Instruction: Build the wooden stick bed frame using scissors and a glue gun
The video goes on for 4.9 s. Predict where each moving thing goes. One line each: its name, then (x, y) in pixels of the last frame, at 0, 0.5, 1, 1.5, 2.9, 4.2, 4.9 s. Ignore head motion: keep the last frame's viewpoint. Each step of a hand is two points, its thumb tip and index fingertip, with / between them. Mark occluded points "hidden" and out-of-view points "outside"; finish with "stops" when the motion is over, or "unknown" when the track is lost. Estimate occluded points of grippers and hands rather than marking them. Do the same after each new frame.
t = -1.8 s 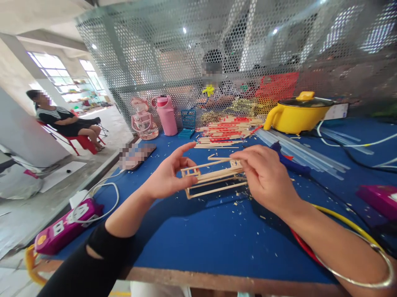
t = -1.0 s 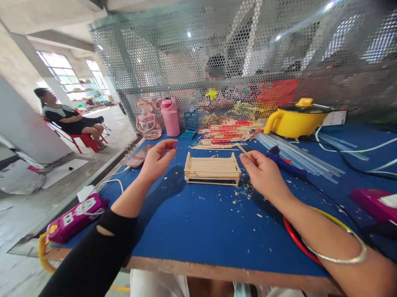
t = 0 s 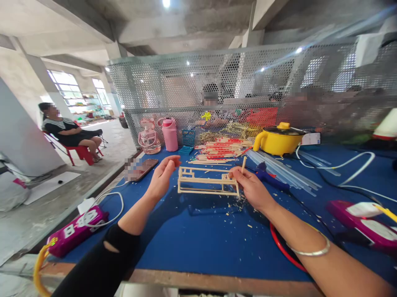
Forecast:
wooden stick bed frame: (208, 181) (196, 165) (202, 172) (191, 160) (198, 182) stops
short wooden stick: (244, 165) (241, 163) (225, 186) (227, 187) (228, 185) (220, 208) (218, 220)
scissors with red and yellow handles: (276, 229) (276, 229) (276, 229) (276, 229) (276, 229) (282, 222) (270, 223)
left hand: (176, 163)/(182, 160) (187, 176)/(182, 172) (194, 188)/(192, 176) (178, 164)/(182, 162) (187, 195)/(179, 166) (227, 209)/(225, 216) (226, 210)/(228, 221)
right hand: (233, 170)/(230, 179) (240, 167)/(234, 174) (234, 187)/(234, 192) (231, 190)/(232, 188) (230, 190)/(235, 190) (288, 241)/(285, 211) (257, 226)/(262, 231)

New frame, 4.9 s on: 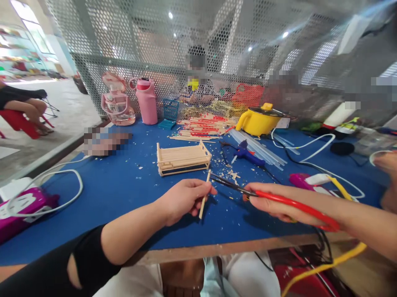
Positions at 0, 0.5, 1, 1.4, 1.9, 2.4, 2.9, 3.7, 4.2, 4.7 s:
short wooden stick: (205, 195) (205, 199) (205, 200) (206, 201) (206, 203) (207, 188) (209, 186) (203, 196) (212, 196) (208, 200)
scissors with red and yellow handles: (257, 195) (240, 189) (239, 190) (239, 189) (239, 191) (237, 196) (236, 198) (235, 188) (239, 192) (234, 197)
left hand: (215, 184)/(215, 195) (212, 188)/(217, 196) (212, 187)/(216, 198) (211, 189)/(218, 198) (213, 190)/(216, 201) (211, 192)/(214, 202) (212, 187)/(216, 201) (209, 189)/(213, 190) (217, 189)/(220, 194) (211, 194)/(216, 200)
right hand: (247, 199)/(247, 201) (222, 193)/(233, 197) (219, 192)/(240, 209) (222, 194)/(235, 209) (222, 200)/(241, 205) (247, 209)/(243, 204) (238, 203)/(238, 200) (239, 198)/(247, 198) (226, 199)/(240, 205) (244, 205)/(243, 206)

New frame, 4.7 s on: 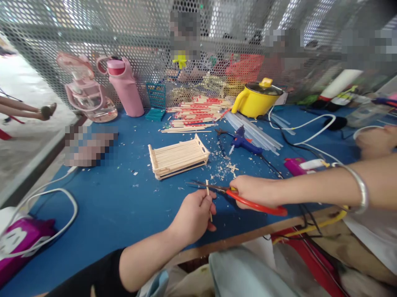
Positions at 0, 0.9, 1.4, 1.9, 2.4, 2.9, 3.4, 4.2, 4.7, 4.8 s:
short wooden stick: (209, 200) (207, 193) (207, 190) (207, 188) (207, 185) (202, 185) (203, 187) (203, 186) (206, 191) (210, 193)
scissors with red and yellow handles: (234, 195) (233, 189) (228, 188) (237, 188) (236, 188) (229, 191) (230, 186) (228, 191) (229, 193) (235, 192)
left hand: (212, 195)/(217, 199) (210, 188)/(216, 192) (210, 190)/(216, 196) (213, 191)/(218, 192) (219, 190)/(218, 191) (213, 187)/(213, 195) (209, 191)/(213, 190) (210, 190)/(213, 198) (211, 195)/(216, 196) (216, 196)/(219, 203)
right hand: (244, 205)/(243, 206) (227, 204)/(233, 194) (233, 194)/(243, 200) (241, 201)/(241, 194) (237, 199)/(238, 192) (233, 199)/(233, 199) (233, 193)/(238, 196) (233, 197)/(234, 200) (238, 201)/(245, 203) (238, 202)/(242, 199)

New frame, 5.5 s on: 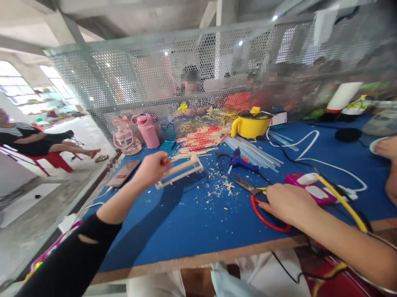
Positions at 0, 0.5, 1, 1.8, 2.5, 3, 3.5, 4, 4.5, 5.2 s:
wooden stick bed frame: (180, 172) (149, 153) (144, 156) (175, 160) (180, 163) (176, 172) stops
short wooden stick: (164, 169) (135, 142) (125, 148) hidden hidden hidden (193, 189) (192, 190) (192, 190) (194, 193)
scissors with red and yellow handles: (261, 196) (257, 193) (257, 193) (257, 193) (257, 193) (257, 193) (257, 193) (263, 193) (227, 202) (220, 200)
left hand: (172, 164)/(165, 166) (135, 153)/(120, 158) (125, 160)/(116, 172) (161, 167)/(162, 172) (174, 169)/(176, 171) (173, 175)/(173, 178) (194, 191)/(197, 199) (195, 193)/(198, 198) (193, 193)/(199, 196) (196, 195)/(200, 201)
right hand: (259, 199)/(269, 200) (182, 188)/(192, 173) (155, 203)/(154, 188) (192, 187)/(185, 185) (188, 183)/(183, 180) (186, 232)/(183, 202) (250, 195)/(255, 188) (268, 202)/(261, 184) (232, 213)/(218, 200) (216, 207)/(223, 207)

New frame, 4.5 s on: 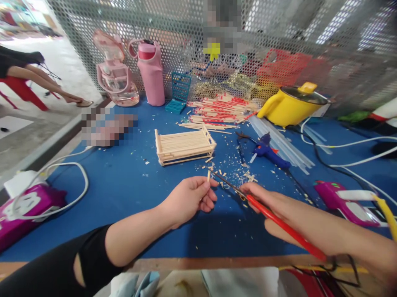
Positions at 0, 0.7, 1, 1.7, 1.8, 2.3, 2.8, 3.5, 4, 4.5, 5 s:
short wooden stick: (208, 177) (213, 182) (214, 185) (210, 188) (211, 188) (211, 189) (211, 190) (216, 192) (216, 189) (216, 184) (217, 180)
scissors with red and yellow handles: (257, 205) (248, 199) (247, 202) (242, 203) (242, 204) (243, 208) (243, 204) (242, 199) (234, 184) (246, 181) (258, 209)
left hand: (210, 181)/(217, 187) (216, 186)/(219, 195) (218, 189)/(219, 202) (211, 193)/(218, 198) (211, 195)/(218, 201) (213, 193)/(211, 209) (213, 194)/(216, 206) (219, 196)/(224, 203) (221, 197)/(221, 210) (232, 200)/(226, 214) (226, 187)/(222, 198)
right hand: (262, 219)/(241, 196) (240, 207)/(248, 208) (247, 214)/(246, 214) (252, 220)/(247, 217) (252, 223)/(248, 217) (226, 222)/(244, 216) (239, 212)/(245, 213) (248, 215)/(254, 216) (221, 195)/(227, 194) (227, 191)/(230, 189) (242, 221)/(248, 216)

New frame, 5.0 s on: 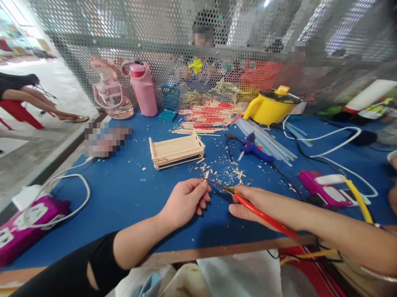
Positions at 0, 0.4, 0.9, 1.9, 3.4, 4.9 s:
short wooden stick: (206, 177) (207, 182) (208, 183) (206, 186) (207, 187) (205, 181)
scissors with red and yellow handles: (242, 198) (237, 198) (235, 198) (231, 194) (230, 200) (230, 198)
left hand: (213, 181)/(212, 192) (211, 187)/(207, 202) (209, 186)/(206, 203) (208, 185)/(206, 203) (209, 191)/(208, 207) (208, 184)/(209, 196)
right hand: (229, 209)/(236, 207) (225, 208)/(233, 205) (236, 207)/(235, 203) (232, 200)/(241, 208) (234, 208)/(235, 203) (236, 218)/(241, 213)

